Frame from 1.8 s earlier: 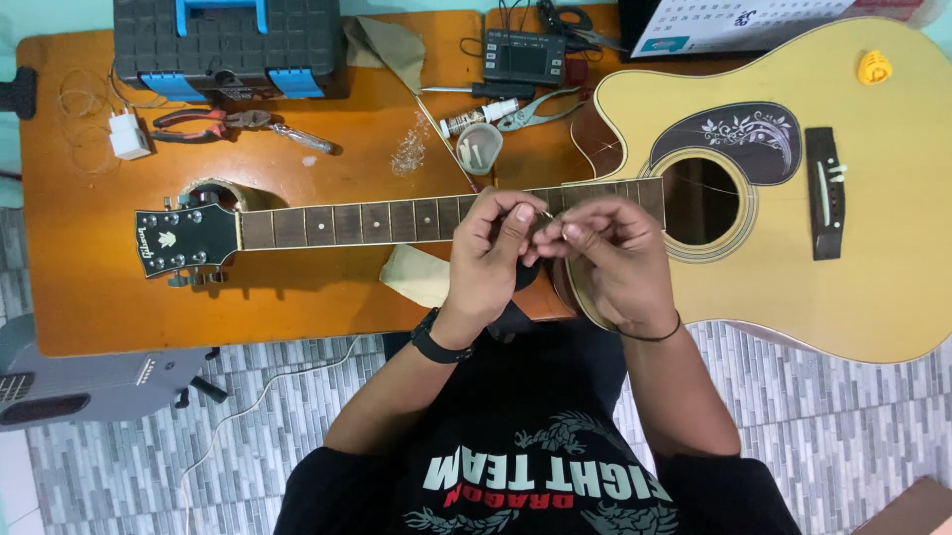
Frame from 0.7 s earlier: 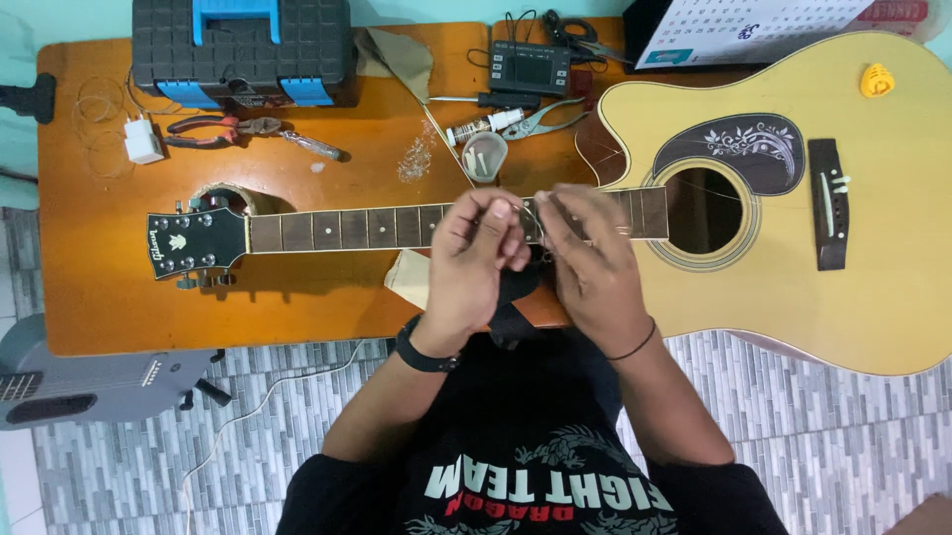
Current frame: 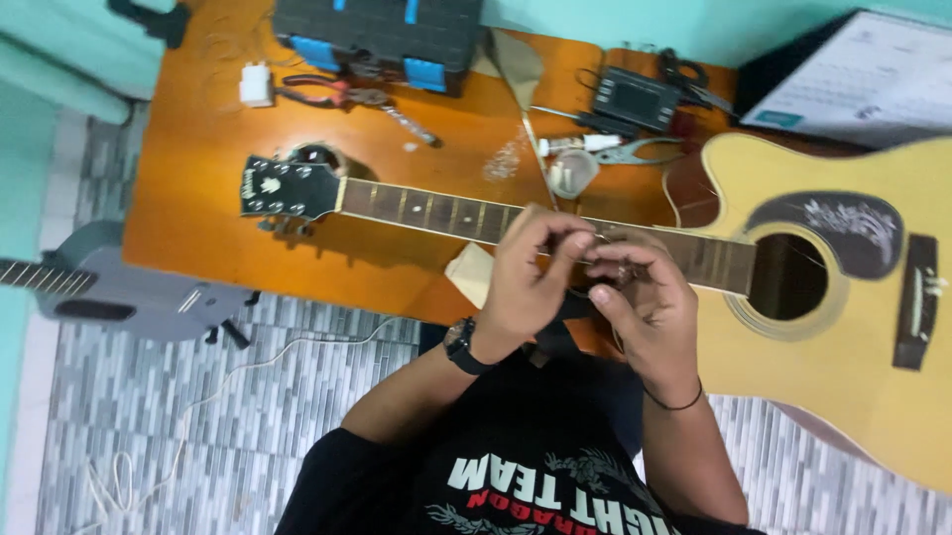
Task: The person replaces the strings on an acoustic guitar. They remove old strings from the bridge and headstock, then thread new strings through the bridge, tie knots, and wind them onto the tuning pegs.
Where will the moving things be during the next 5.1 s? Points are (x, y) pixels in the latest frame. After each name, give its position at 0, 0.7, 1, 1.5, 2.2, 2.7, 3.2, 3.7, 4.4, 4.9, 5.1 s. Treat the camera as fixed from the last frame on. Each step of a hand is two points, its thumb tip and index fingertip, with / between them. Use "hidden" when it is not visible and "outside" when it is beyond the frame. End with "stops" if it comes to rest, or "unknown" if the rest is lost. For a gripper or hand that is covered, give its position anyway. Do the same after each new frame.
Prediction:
guitar string with green ball end: (598, 256) (356, 203) (211, 135) (230, 92) (214, 100) stops
guitar string with pink ball end: (792, 261) (792, 261) (792, 261) (792, 261) (792, 261) (792, 261) hidden hidden hidden (836, 274) (677, 245)
white bridge pin: (933, 290) (933, 290) (933, 290) (933, 290) (933, 290) (933, 290) (933, 290) (947, 296) outside outside (787, 217)
left hand: (583, 232)/(588, 225) (326, 213)/(322, 202) (164, 141)/(169, 136) (191, 113)/(204, 122) (396, 126)/(396, 135) (792, 307)/(794, 301) (949, 308)/outside (886, 274)/(910, 267) (948, 286)/(942, 282) (896, 286)/(899, 275) (718, 264)/(729, 261)
right hand: (593, 283)/(602, 247) (339, 189)/(331, 159) (258, 205)/(261, 192) (278, 192)/(280, 183) (380, 178)/(370, 159) (895, 326)/(894, 317) (945, 296)/(945, 300) (934, 288)/(936, 290) outside outside (795, 233)/(804, 222)

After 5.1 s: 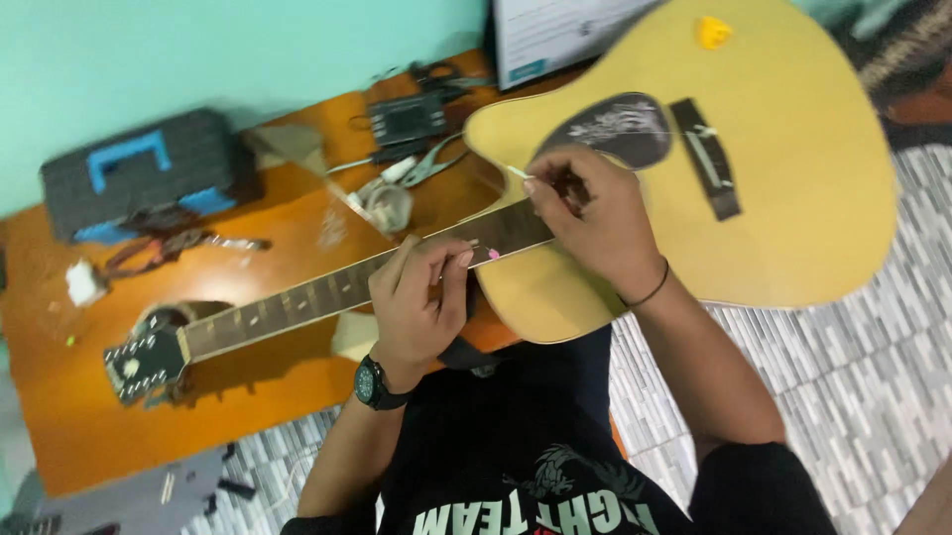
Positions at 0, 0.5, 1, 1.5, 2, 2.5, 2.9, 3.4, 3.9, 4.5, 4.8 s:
guitar string with pink ball end: (454, 242) (326, 314) (345, 274) (390, 288) (388, 328) (378, 320) (382, 318) (367, 298) (400, 307) (414, 316) (405, 286)
white bridge pin: (518, 174) (374, 203) hidden hidden hidden hidden hidden hidden hidden hidden hidden
left hand: (466, 251)/(472, 244) (315, 319)/(314, 311) (326, 279)/(326, 273) (350, 287)/(325, 269) (399, 336)/(380, 324) (400, 352)/(380, 314) (358, 346)/(377, 345) (302, 319)/(325, 327) (399, 313)/(409, 325) (392, 323)/(413, 338) (376, 319)/(394, 321)
right hand: (531, 183)/(532, 171) (380, 201)/(382, 200) (358, 255)/(337, 233) (403, 287)/(404, 275) (376, 346)/(376, 334) (372, 357)/(365, 344) (388, 282)/(381, 291) (418, 278)/(392, 268) (411, 308)/(386, 305) (436, 351)/(407, 319) (466, 278)/(424, 257)

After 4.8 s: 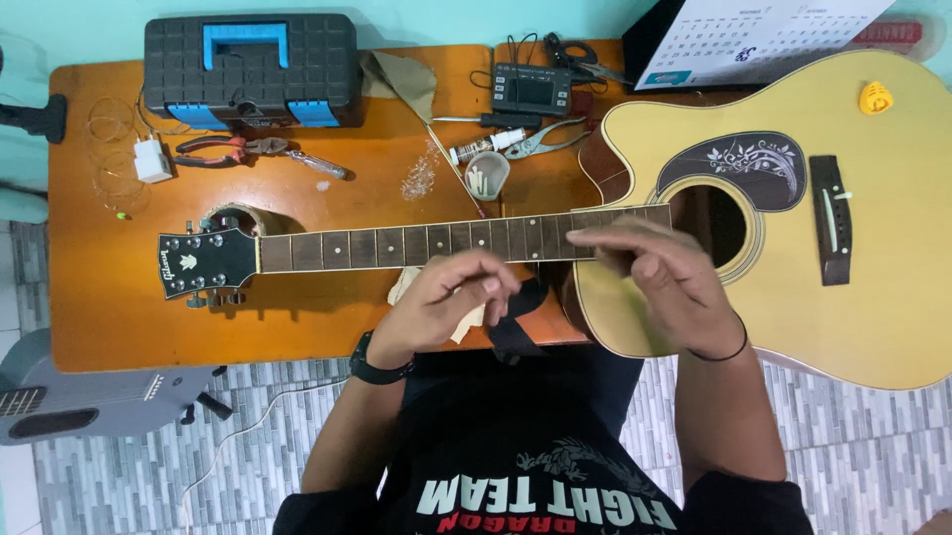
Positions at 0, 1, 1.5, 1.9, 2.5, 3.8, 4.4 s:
guitar string with pink ball end: (531, 262) (512, 268) (540, 289) (537, 280) (496, 266) (478, 289) (524, 289)
left hand: (498, 286)/(516, 293) (505, 287)/(535, 267) (501, 310)/(540, 330) (504, 311)/(545, 307) (450, 287)/(491, 281) (396, 309)/(428, 333) (539, 304)/(544, 310)
right hand: (637, 274)/(571, 239) (514, 297)/(516, 305) (572, 266)/(561, 267) (575, 239)/(567, 238) (546, 259)/(535, 253) (570, 266)/(544, 255) (548, 330)/(546, 336)

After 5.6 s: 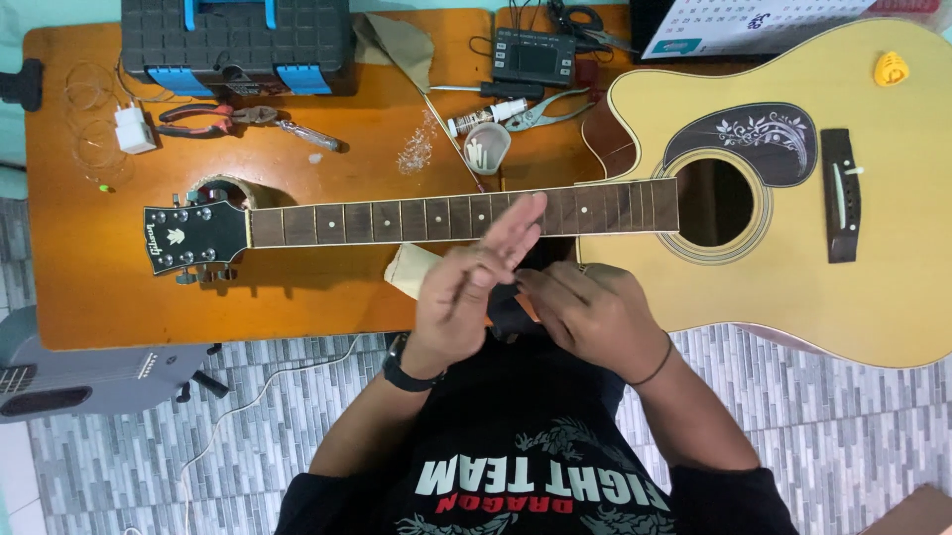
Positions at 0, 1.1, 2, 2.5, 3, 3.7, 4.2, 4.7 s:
guitar string with pink ball end: (504, 265) (525, 316) (531, 314) (534, 284) (551, 258) (551, 249) (550, 242) (546, 249)
left hand: (492, 261)/(518, 280) (502, 331)/(527, 367) (500, 298)/(518, 323) (520, 265)/(545, 274) (514, 245)/(535, 259) (515, 240)/(535, 254) stops
right hand: (540, 286)/(527, 281) (532, 296)/(530, 293) (541, 267)/(537, 264) (542, 273)/(541, 262) (560, 268)/(536, 215) (553, 258)/(563, 258) (628, 238)/(648, 255) (565, 286)/(546, 241)

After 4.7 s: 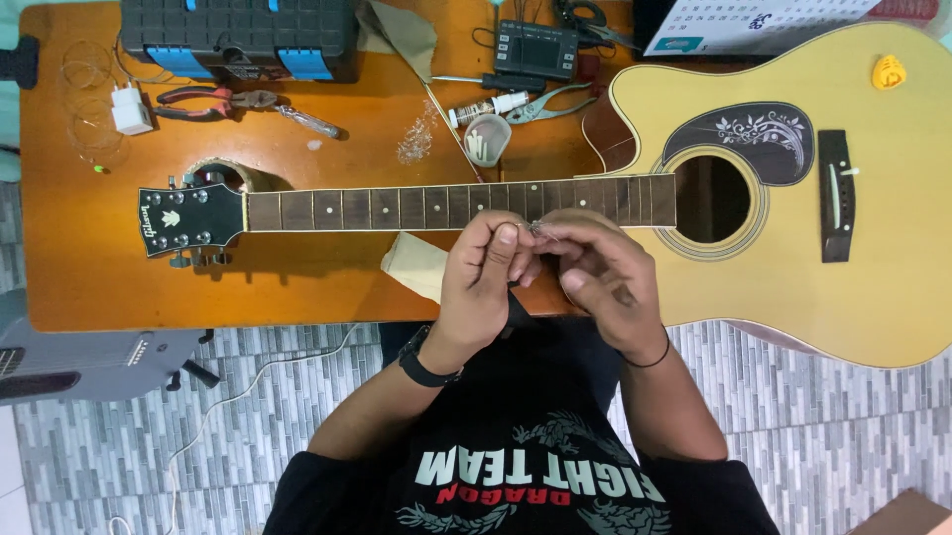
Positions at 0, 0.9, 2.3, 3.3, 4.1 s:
guitar string with pink ball end: (544, 238) (545, 242) (557, 240) (511, 234) (515, 257)
left hand: (507, 226)/(533, 236) (512, 226)/(534, 244) (505, 264)/(521, 275) (507, 222)/(505, 231) (512, 253)/(497, 280)
right hand: (562, 275)/(545, 230) (545, 257)/(544, 241) (596, 222)/(598, 223) (527, 228)/(517, 217) (522, 248)/(551, 256)

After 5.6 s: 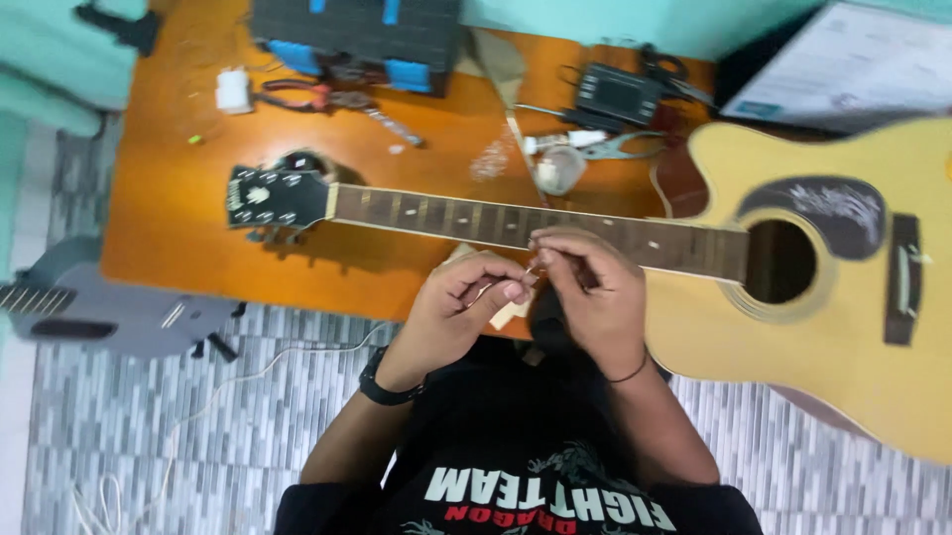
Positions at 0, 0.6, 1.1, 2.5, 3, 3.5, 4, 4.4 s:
guitar string with pink ball end: (528, 275) (209, 210) (187, 143) (203, 152) (178, 162) hidden hidden hidden
left hand: (519, 287)/(530, 279) (193, 221)/(191, 208) (167, 148)/(171, 170) (182, 163)/(176, 152) (129, 160)/(113, 149) (484, 219)/(486, 220) (800, 280)/(802, 278) (940, 260)/outside
right hand: (542, 250)/(540, 240) (229, 193)/(221, 186) (200, 134)/(212, 127) (228, 124)/(218, 115) (177, 98)/(194, 107) (491, 202)/(484, 198) (866, 294)/(864, 291) outside

